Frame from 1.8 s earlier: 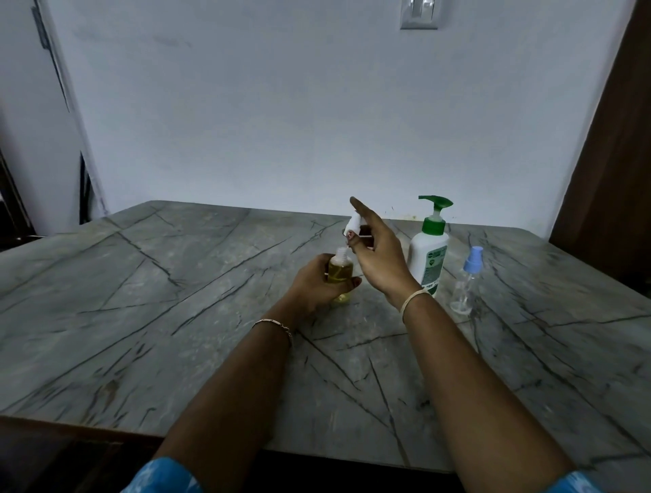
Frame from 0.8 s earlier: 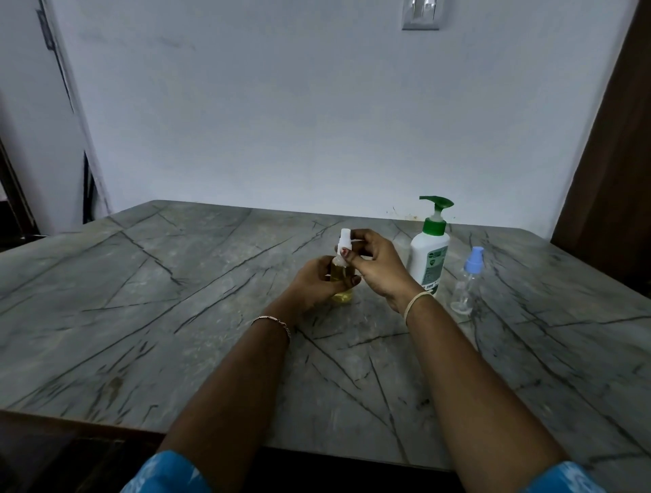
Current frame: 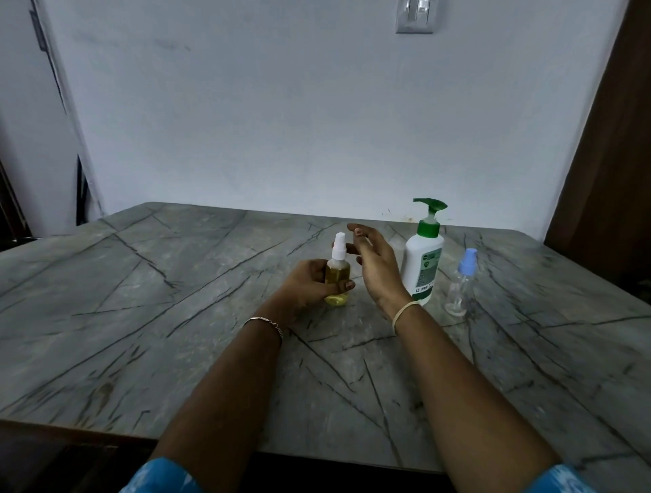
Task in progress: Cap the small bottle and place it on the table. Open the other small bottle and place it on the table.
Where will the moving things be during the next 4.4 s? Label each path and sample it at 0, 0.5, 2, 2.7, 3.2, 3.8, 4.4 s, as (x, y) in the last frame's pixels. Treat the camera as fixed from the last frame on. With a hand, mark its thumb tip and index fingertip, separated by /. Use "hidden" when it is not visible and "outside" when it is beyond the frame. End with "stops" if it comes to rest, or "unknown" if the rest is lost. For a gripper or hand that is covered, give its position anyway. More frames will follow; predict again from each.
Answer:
small bottle of yellow liquid: (337, 280) (337, 281) (337, 281) (339, 282) (336, 280) (280, 259) (285, 262)
white spray cap: (340, 245) (340, 245) (342, 247) (341, 248) (339, 246) (279, 229) (285, 234)
left hand: (354, 286)/(344, 270) (350, 287)/(346, 274) (350, 290)/(348, 276) (347, 296)/(342, 280) (347, 292)/(340, 278) (303, 258)/(276, 249) (309, 265)/(273, 241)
right hand: (356, 233)/(348, 228) (339, 246)/(339, 235) (335, 249)/(337, 238) (332, 251)/(341, 237) (331, 251)/(342, 236) (328, 263)/(327, 251) (329, 255)/(328, 244)

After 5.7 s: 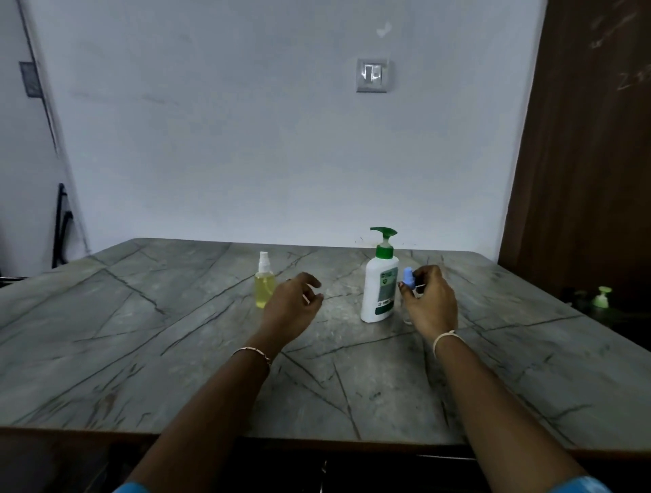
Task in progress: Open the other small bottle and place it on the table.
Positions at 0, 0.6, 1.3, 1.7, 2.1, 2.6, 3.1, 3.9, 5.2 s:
small clear bottle: (409, 305) (321, 294) (305, 303) (307, 304) (312, 308) (314, 307) (313, 307) (315, 304) (219, 292)
blue spray cap with tube: (408, 278) (327, 271) (305, 275) (307, 274) (310, 275) (313, 276) (313, 279) (315, 275) (302, 296)
left hand: (323, 293)/(319, 283) (334, 303)/(320, 297) (314, 307)/(307, 300) (318, 304)/(310, 301) (315, 313)/(310, 309) (323, 309)/(319, 296) (325, 309)/(318, 293) (327, 312)/(317, 299) (236, 288)/(218, 284)
right hand: (400, 282)/(413, 279) (315, 275)/(328, 271) (297, 277)/(307, 271) (300, 278)/(307, 271) (296, 238)/(299, 262) (291, 281)/(296, 275) (304, 291)/(306, 274) (310, 287)/(317, 274) (295, 299)/(298, 286)

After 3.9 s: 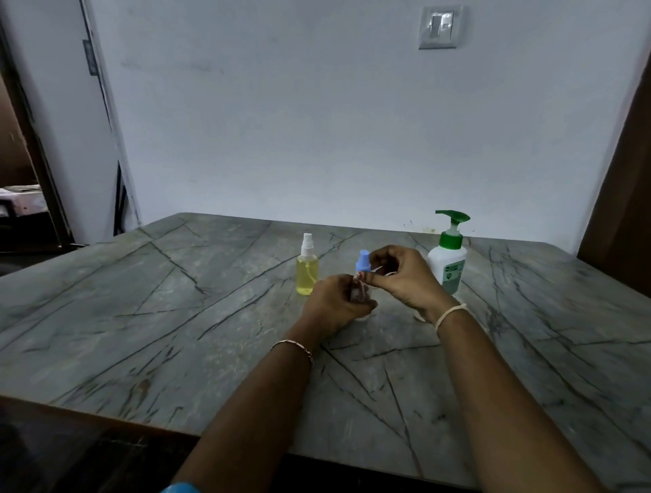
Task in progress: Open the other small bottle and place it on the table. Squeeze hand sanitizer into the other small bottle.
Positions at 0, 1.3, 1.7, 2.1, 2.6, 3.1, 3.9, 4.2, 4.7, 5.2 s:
small clear bottle: (361, 295) (257, 274) (258, 272) (258, 269) (269, 257) (351, 257) (399, 281) (398, 285) (390, 281) (390, 286)
blue spray cap with tube: (363, 262) (346, 284) (334, 292) stops
white and green sanitizer pump bottle: (448, 267) (448, 267) (448, 267) (448, 267) (448, 267) (448, 267) (444, 272) (447, 274) (455, 285) (457, 287)
left hand: (375, 305)/(363, 289) (275, 271)/(256, 265) (274, 269)/(255, 265) (272, 270)/(259, 264) (285, 258)/(269, 250) (372, 263)/(355, 253) (415, 294)/(401, 271) (413, 302)/(399, 275) (406, 301)/(392, 277) (408, 300)/(389, 272)
right hand: (357, 276)/(366, 261) (339, 288)/(343, 273) (328, 296)/(329, 282) (324, 298)/(331, 273) (333, 298)/(346, 270) (388, 271)/(390, 270) (410, 259)/(470, 203) (421, 259)/(468, 194) (428, 288)/(416, 232) (427, 293)/(407, 239)

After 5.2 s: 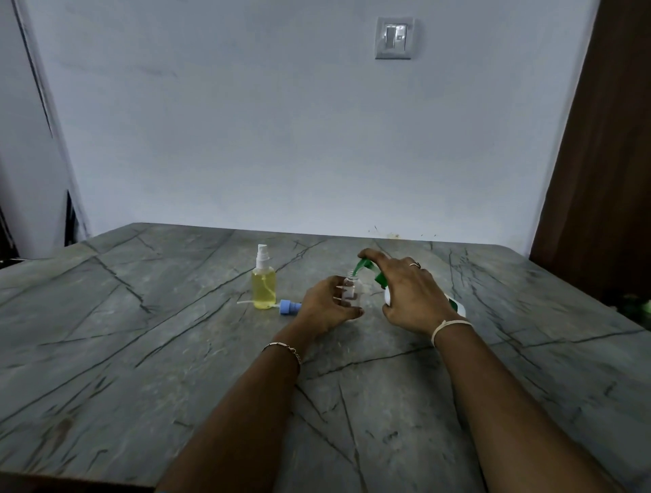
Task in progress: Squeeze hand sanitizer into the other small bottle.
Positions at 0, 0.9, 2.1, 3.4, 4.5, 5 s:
left hand: (366, 310)/(349, 282) (364, 292)/(352, 276) (361, 283)/(353, 276) stops

